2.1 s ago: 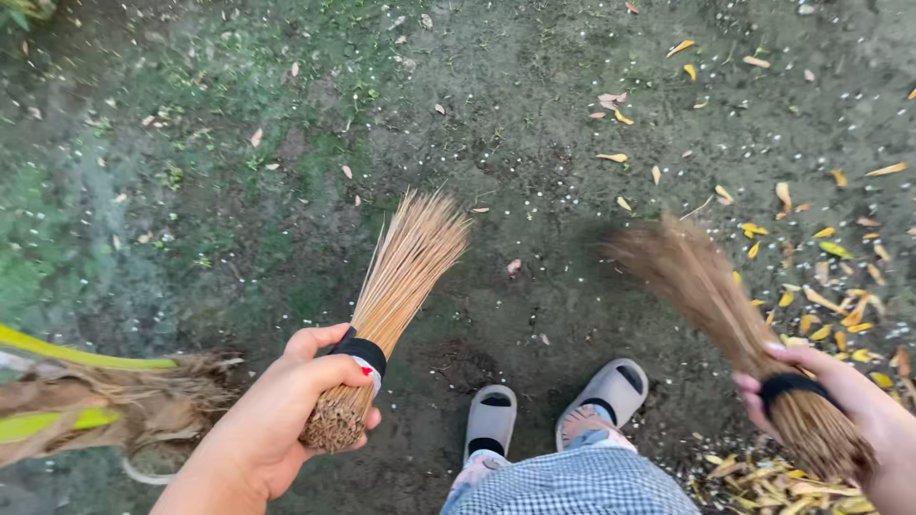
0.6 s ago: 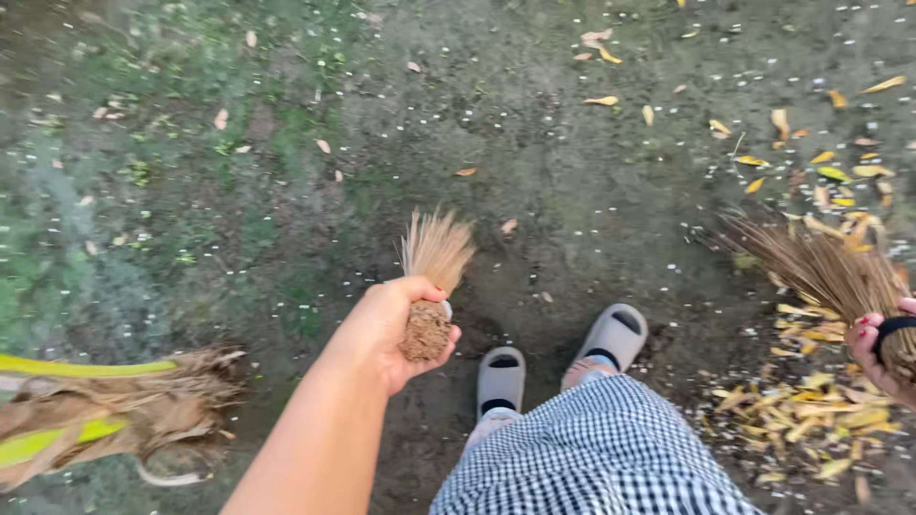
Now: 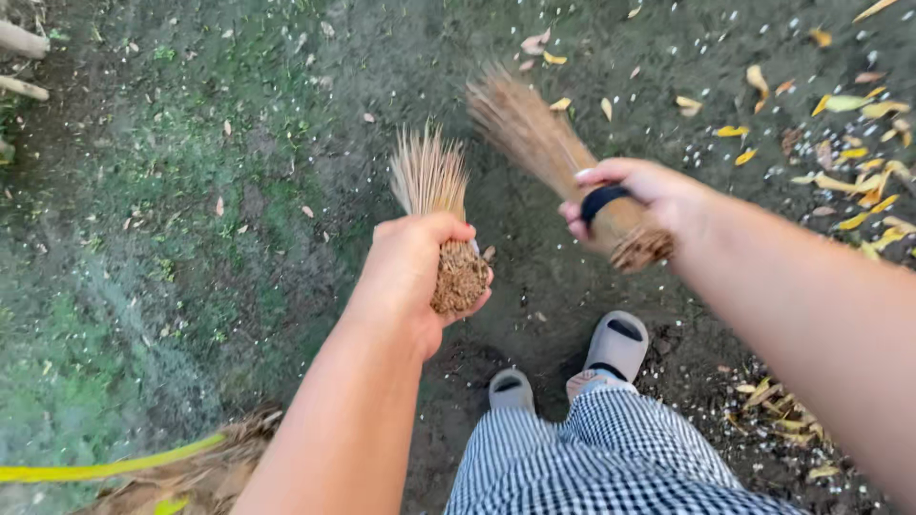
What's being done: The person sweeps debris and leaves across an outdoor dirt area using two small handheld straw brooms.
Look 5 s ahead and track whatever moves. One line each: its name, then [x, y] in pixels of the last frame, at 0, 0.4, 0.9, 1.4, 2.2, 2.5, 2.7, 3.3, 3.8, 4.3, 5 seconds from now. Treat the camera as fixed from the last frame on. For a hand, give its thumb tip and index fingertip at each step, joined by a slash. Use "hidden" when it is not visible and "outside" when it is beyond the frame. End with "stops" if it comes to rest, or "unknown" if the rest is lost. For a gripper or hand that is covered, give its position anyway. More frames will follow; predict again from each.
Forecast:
pale straw broom with thin black band: [441, 226] [485, 126] outside outside outside outside outside outside outside outside outside
brown straw broom with wide black band: [570, 172] outside [490, 49] [739, 34] outside outside outside outside outside outside outside
left hand: [463, 229]/[461, 231] [493, 141]/[498, 148] outside outside outside outside outside outside outside outside outside
right hand: [580, 180]/[570, 202] outside [486, 55]/[476, 82] [720, 27]/[704, 60] outside outside outside outside outside outside outside/[850, 19]

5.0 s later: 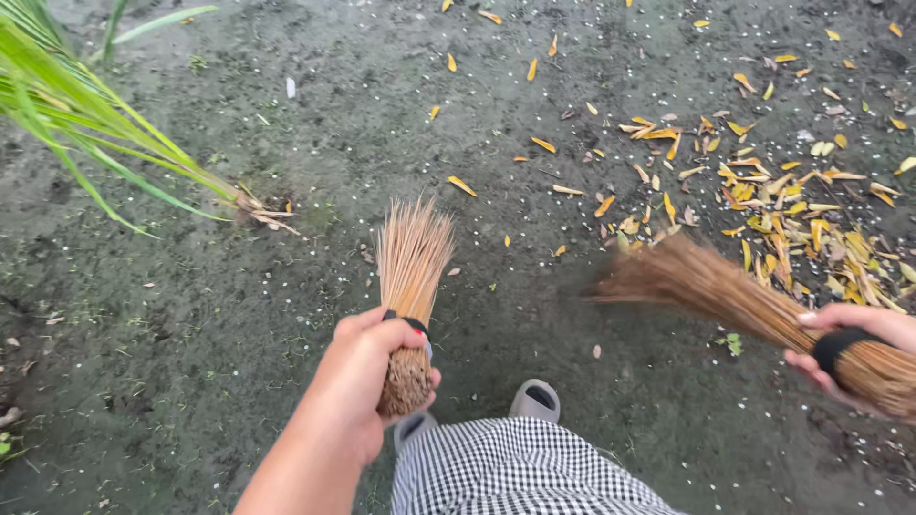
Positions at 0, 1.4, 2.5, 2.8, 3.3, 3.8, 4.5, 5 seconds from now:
pale straw broom with thin black band: [409, 306] [331, 85] outside outside outside outside outside outside
brown straw broom with wide black band: [773, 320] [478, 173] outside outside outside outside outside outside
left hand: [416, 330]/[385, 318] [338, 94]/[339, 103] outside outside outside outside outside outside
right hand: [782, 333]/[779, 355] [487, 176]/[482, 204] outside/[527, 16] outside outside outside outside outside

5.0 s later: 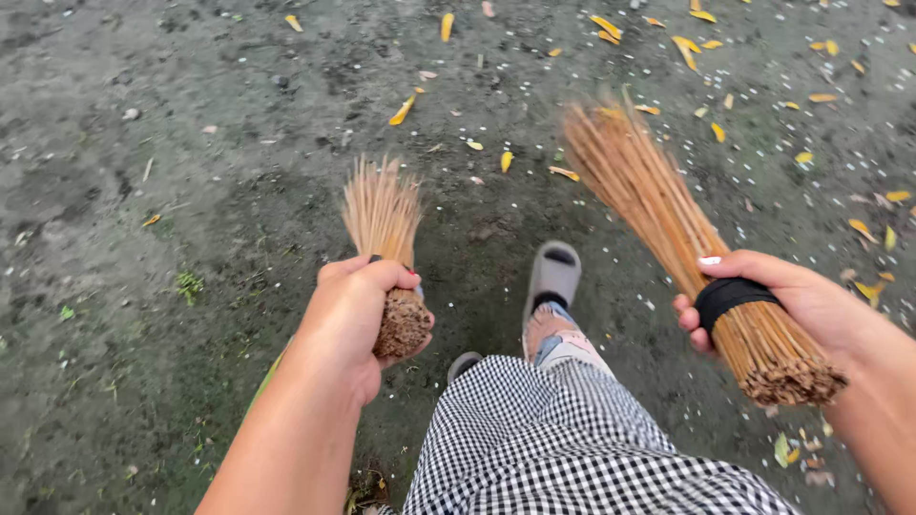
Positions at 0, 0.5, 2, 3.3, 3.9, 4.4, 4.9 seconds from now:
pale straw broom with thin black band: [389, 257] [360, 227] [362, 140] outside [304, 76] [246, 15] outside
brown straw broom with wide black band: [694, 257] [539, 152] [648, 218] outside [500, 119] outside outside
left hand: [408, 273]/[390, 263] [389, 236]/[355, 241] [420, 156]/[365, 159] outside [319, 90]/[305, 88] [263, 20]/[244, 28] outside
right hand: [714, 266]/[692, 280] [545, 155]/[537, 181] [692, 213]/[666, 242] outside [514, 115]/[500, 125] outside/[354, 16] outside

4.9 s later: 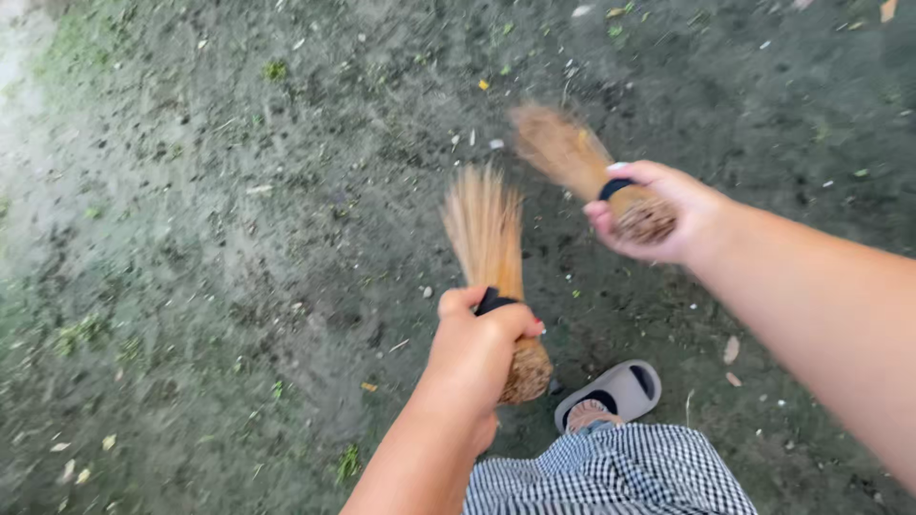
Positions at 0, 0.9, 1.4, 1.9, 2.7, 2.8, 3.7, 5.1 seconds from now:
pale straw broom with thin black band: [497, 283] [847, 49] outside outside hidden hidden hidden hidden
brown straw broom with wide black band: [594, 175] outside outside outside outside hidden hidden hidden
left hand: [528, 314]/[480, 293] [871, 56]/[817, 75] outside outside unknown
right hand: [612, 172]/[598, 198] outside outside outside outside unknown

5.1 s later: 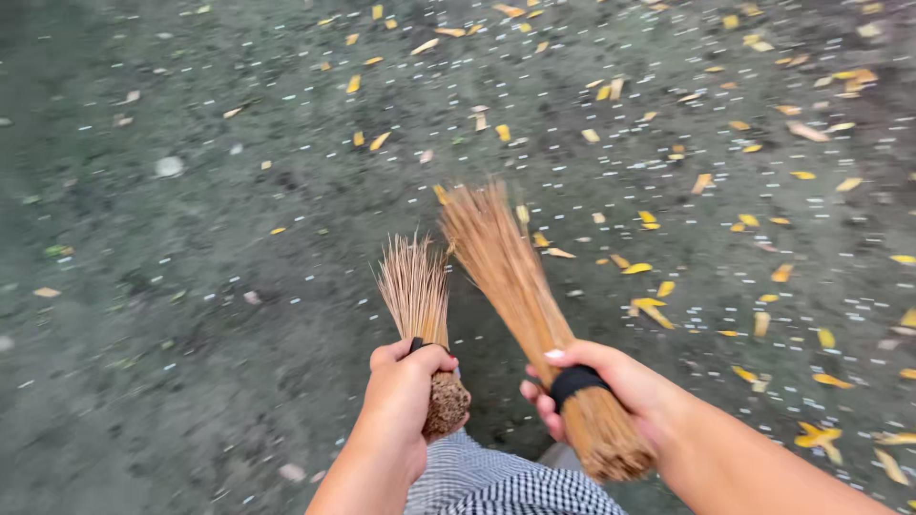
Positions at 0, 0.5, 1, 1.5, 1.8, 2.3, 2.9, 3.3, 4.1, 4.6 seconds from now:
pale straw broom with thin black band: [426, 335] [288, 299] [266, 223] [214, 163] [227, 98] [164, 19] outside outside outside outside
brown straw broom with wide black band: [541, 332] [598, 305] [503, 211] [458, 163] [574, 115] [270, 56] [481, 52] [149, 13] outside outside
left hand: [447, 356]/[423, 351] [297, 309]/[301, 314] [271, 240]/[275, 243] [224, 166]/[219, 180] [235, 99]/[230, 119] [180, 13]/[173, 43] outside outside/[50, 17] outside outside
right hand: [557, 356]/[535, 372] [631, 317]/[606, 340] [514, 220]/[495, 245] [489, 150]/[475, 174] [535, 112]/[531, 128] [282, 56]/[290, 86] [464, 62]/[459, 80] [160, 18]/[165, 45] outside/[429, 15] outside

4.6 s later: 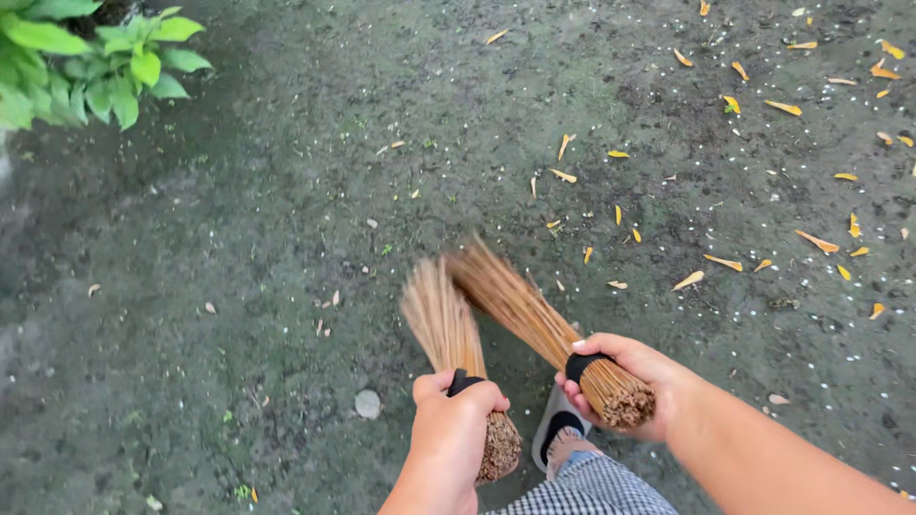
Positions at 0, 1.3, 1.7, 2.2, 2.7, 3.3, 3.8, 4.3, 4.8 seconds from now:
pale straw broom with thin black band: [458, 365] [484, 105] [420, 78] [357, 86] [297, 86] [378, 13] outside outside outside
brown straw broom with wide black band: [551, 336] [753, 215] [500, 117] [614, 99] [360, 76] [694, 99] outside outside outside
left hand: [501, 389]/[464, 372] [493, 107]/[476, 123] [432, 80]/[417, 95] [372, 92]/[372, 98] [313, 75]/[293, 101] [391, 10]/[392, 29] outside outside outside
right hand: [576, 346]/[565, 371] [762, 228]/[737, 250] [506, 129]/[494, 154] [607, 92]/[604, 112] [378, 82]/[382, 101] [706, 88]/[673, 116] outside outside outside

